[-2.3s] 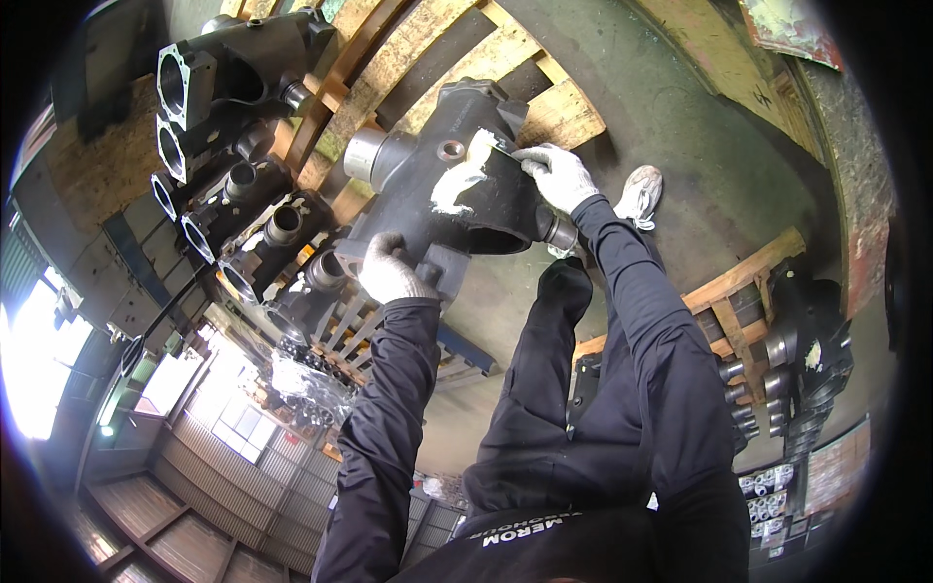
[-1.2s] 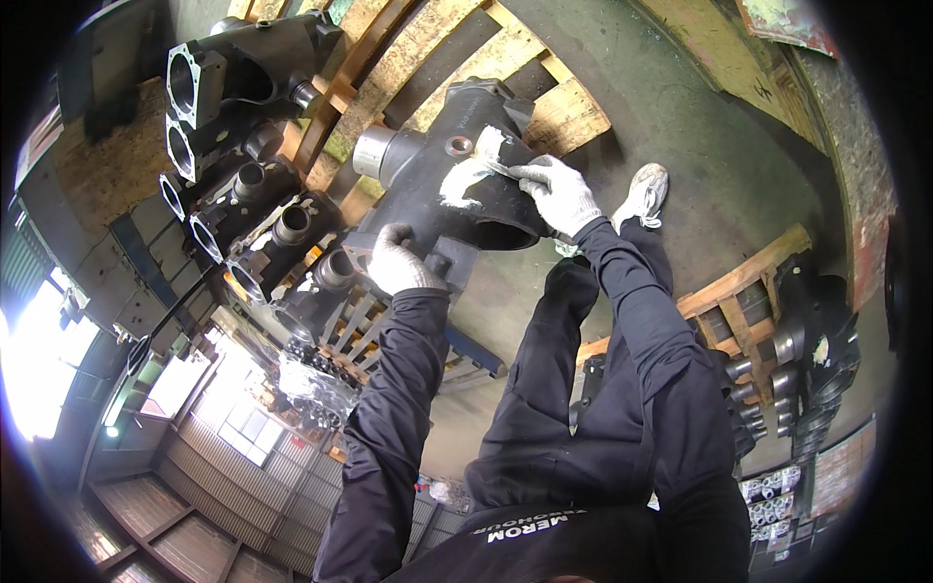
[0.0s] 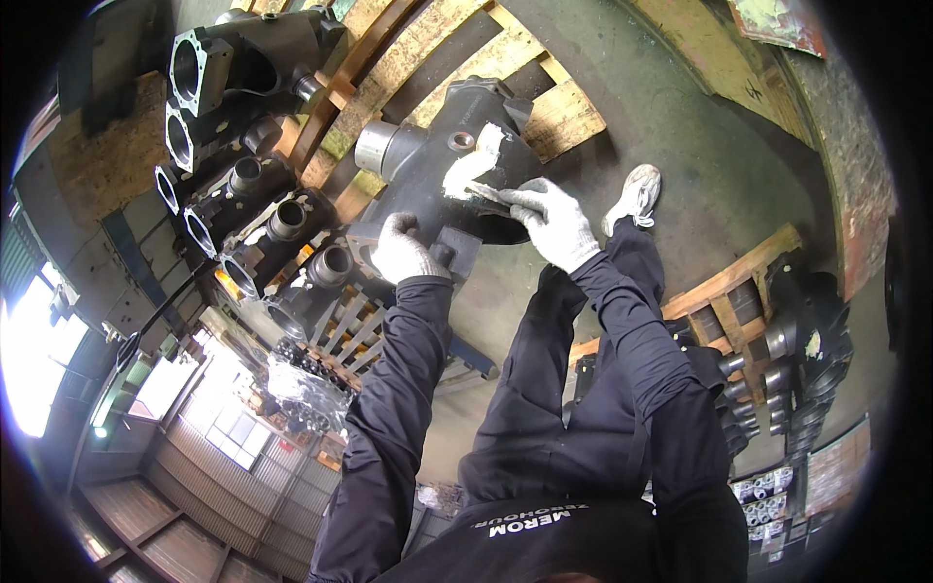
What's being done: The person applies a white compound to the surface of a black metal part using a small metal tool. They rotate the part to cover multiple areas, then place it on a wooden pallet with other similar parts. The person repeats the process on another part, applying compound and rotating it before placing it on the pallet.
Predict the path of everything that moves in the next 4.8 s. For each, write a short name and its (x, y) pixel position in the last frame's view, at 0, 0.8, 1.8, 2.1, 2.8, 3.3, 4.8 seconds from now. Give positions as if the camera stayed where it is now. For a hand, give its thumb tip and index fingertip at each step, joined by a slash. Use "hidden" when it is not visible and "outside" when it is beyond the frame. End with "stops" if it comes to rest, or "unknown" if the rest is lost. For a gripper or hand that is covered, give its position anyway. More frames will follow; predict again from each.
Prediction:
black cast metal housing: (450, 182) (455, 183) (406, 189) (425, 184) (560, 189) (521, 202) (513, 191)
small metal putty knife: (496, 197) (569, 197) (543, 119) (547, 94) (550, 57) (490, 93) (591, 192)
left hand: (404, 214)/(410, 221) (407, 242)/(404, 246) (365, 220)/(386, 204) (392, 230)/(396, 212) (643, 294)/(625, 281) (613, 266)/(597, 257) (567, 261)/(564, 257)
right hand: (518, 211)/(509, 194) (581, 202)/(570, 195) (539, 149)/(547, 126) (549, 126)/(550, 107) (555, 92)/(554, 80) (506, 115)/(500, 95) (616, 204)/(588, 182)

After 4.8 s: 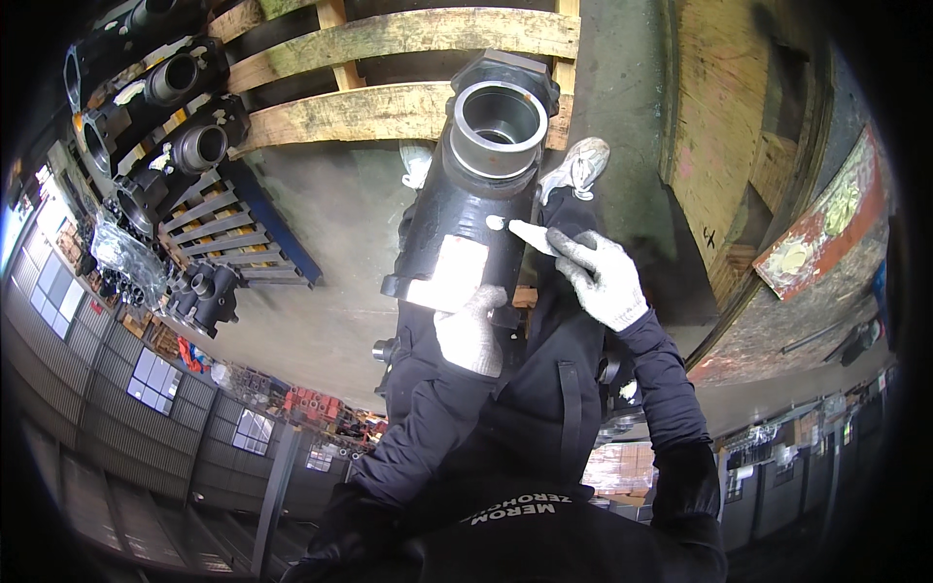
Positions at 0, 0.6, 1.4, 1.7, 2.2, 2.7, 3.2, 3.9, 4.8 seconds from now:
black cast metal housing: (474, 197) (477, 194) (459, 176) (468, 165) (483, 155) (479, 164) (449, 188) (345, 152) (354, 181)
small metal putty knife: (545, 242) (529, 240) (552, 73) (547, 40) (618, 29) (669, 130) (602, 248) (428, 244) (497, 208)
left hand: (497, 297)/(494, 290) (500, 294)/(492, 286) (534, 274)/(533, 275) (384, 232)/(443, 194) (422, 186)/(436, 171) (451, 136)/(458, 136) (485, 200)/(492, 219) (272, 154)/(279, 150) (268, 210)/(308, 192)
right hand: (560, 265)/(550, 234) (555, 267)/(542, 238) (526, 121)/(560, 78) (532, 72)/(559, 66) (586, 56)/(603, 58) (628, 132)/(643, 140) (573, 236)/(569, 240) (390, 239)/(399, 245) (474, 227)/(499, 211)

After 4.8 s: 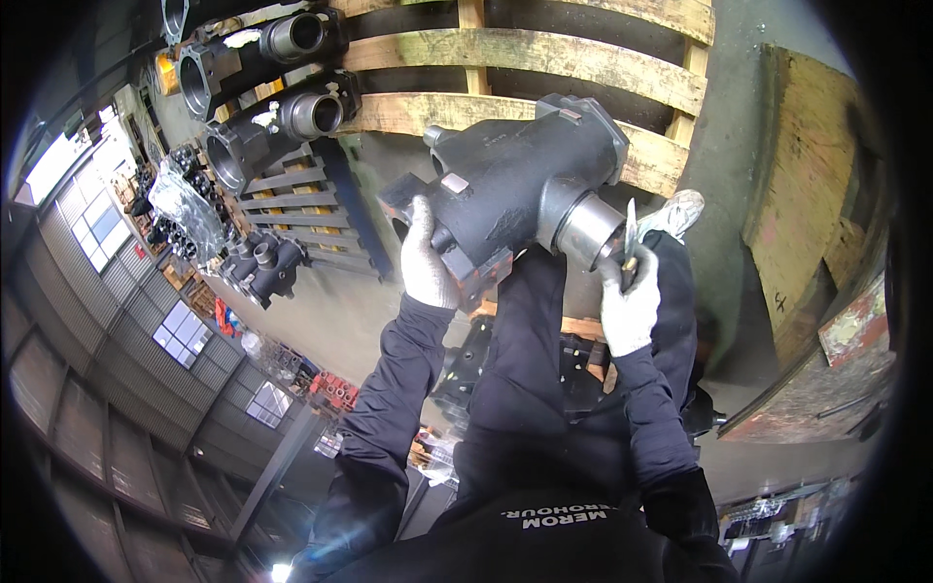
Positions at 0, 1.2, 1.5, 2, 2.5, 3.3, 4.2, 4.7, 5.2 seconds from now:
black cast metal housing: (510, 189) (496, 196) (501, 197) (516, 198) (505, 188) (457, 150) (456, 154) (465, 156) (465, 156)
small metal putty knife: (630, 245) (493, 257) (584, 238) (633, 191) (745, 289) (825, 357) (741, 274) (577, 154) (574, 157)
left hand: (420, 196)/(458, 188) (417, 219)/(450, 207) (436, 228)/(456, 215) (434, 243)/(438, 231) (393, 213)/(401, 213) (336, 134)/(355, 134) (341, 136)/(354, 132) stops
right hand: (609, 259)/(629, 248) (519, 286)/(499, 255) (595, 276)/(591, 238) (635, 214)/(642, 188) (729, 310)/(748, 293) (814, 365)/(827, 359) (742, 295)/(736, 266) (579, 179)/(584, 163) (570, 183)/(577, 165)

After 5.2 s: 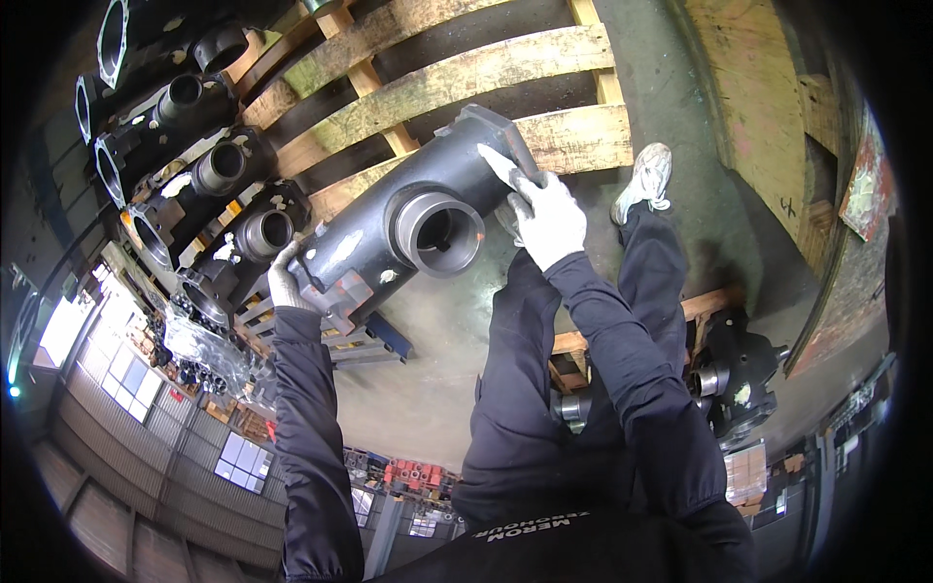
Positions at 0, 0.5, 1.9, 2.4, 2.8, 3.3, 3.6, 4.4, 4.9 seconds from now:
black cast metal housing: (413, 219) (411, 218) (412, 218) (410, 217) (414, 219) (411, 221) (411, 229) (413, 224) (423, 238)
small metal putty knife: (509, 172) (507, 167) (491, 178) (488, 182) (513, 174) (526, 186) (512, 182) (510, 186) (598, 197)
left hand: (294, 244)/(302, 238) (294, 244)/(299, 238) (293, 245)/(298, 241) (292, 246)/(299, 240) (293, 244)/(300, 241) (301, 244)/(309, 239) (312, 252)/(318, 244) (311, 239)/(320, 232) (333, 265)/(341, 258)
right hand: (516, 200)/(516, 179) (510, 193)/(511, 173) (499, 205)/(499, 184) (498, 212)/(496, 191) (515, 204)/(516, 183) (529, 212)/(528, 186) (521, 203)/(518, 178) (528, 219)/(516, 184) (606, 232)/(601, 203)

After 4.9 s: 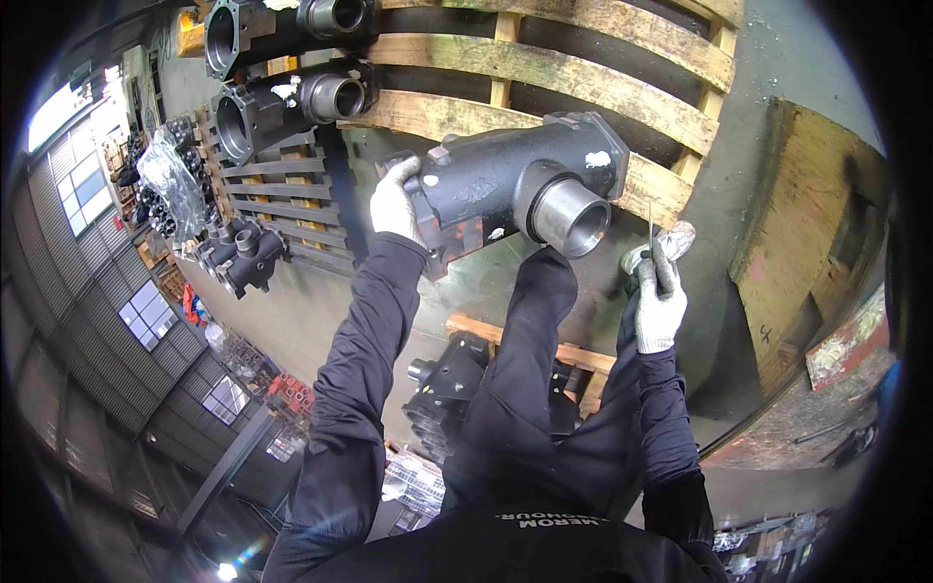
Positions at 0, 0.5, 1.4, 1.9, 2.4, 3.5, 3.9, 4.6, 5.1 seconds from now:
black cast metal housing: (507, 187) (543, 210) (585, 214) (612, 197) (599, 204) (597, 213) (603, 205) (597, 205) (607, 212)
small metal putty knife: (652, 240) (689, 262) (798, 398) (810, 409) (810, 382) hidden hidden hidden hidden
left hand: (412, 161)/(421, 160) (519, 241)/(522, 230) (649, 256)/(638, 249) (632, 203)/(630, 210) (626, 198)/(624, 206) (586, 263)/(536, 219) (592, 260)/(547, 219) (563, 267)/(523, 235) (590, 257)/(561, 234)
right hand: (643, 269)/(651, 247) (681, 275)/(687, 260) (803, 406)/(805, 392) (796, 410)/(812, 413) (802, 389)/(816, 391) (667, 244)/(694, 242) (660, 247)/(706, 232) (642, 261)/(667, 226) (673, 249)/(708, 224)

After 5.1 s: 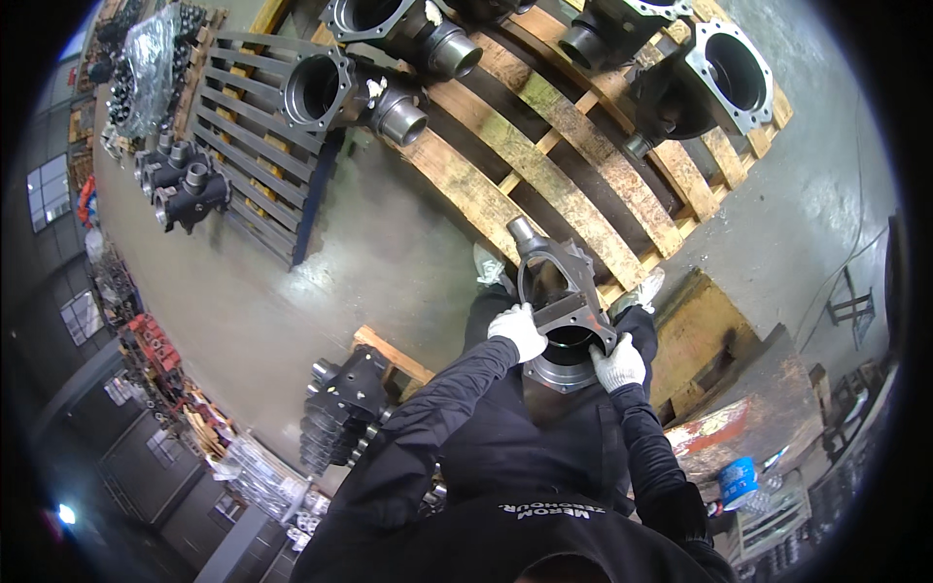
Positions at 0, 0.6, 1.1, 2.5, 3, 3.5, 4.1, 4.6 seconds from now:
black cast metal housing: (561, 313) (563, 309) (529, 221) (518, 185) (525, 182) stops
left hand: (540, 337)/(522, 314) (536, 321)/(519, 298) (494, 240)/(475, 213) (532, 245)/(504, 218) (629, 180)/(604, 164) (668, 104)/(641, 97) (645, 63)/(616, 80) (624, 36)/(574, 58)
right hand: (593, 349)/(619, 341) (593, 343)/(612, 330) (574, 255)/(593, 239) (748, 329)/(733, 324) (804, 313)/(794, 310) (877, 222)/(870, 219) unknown

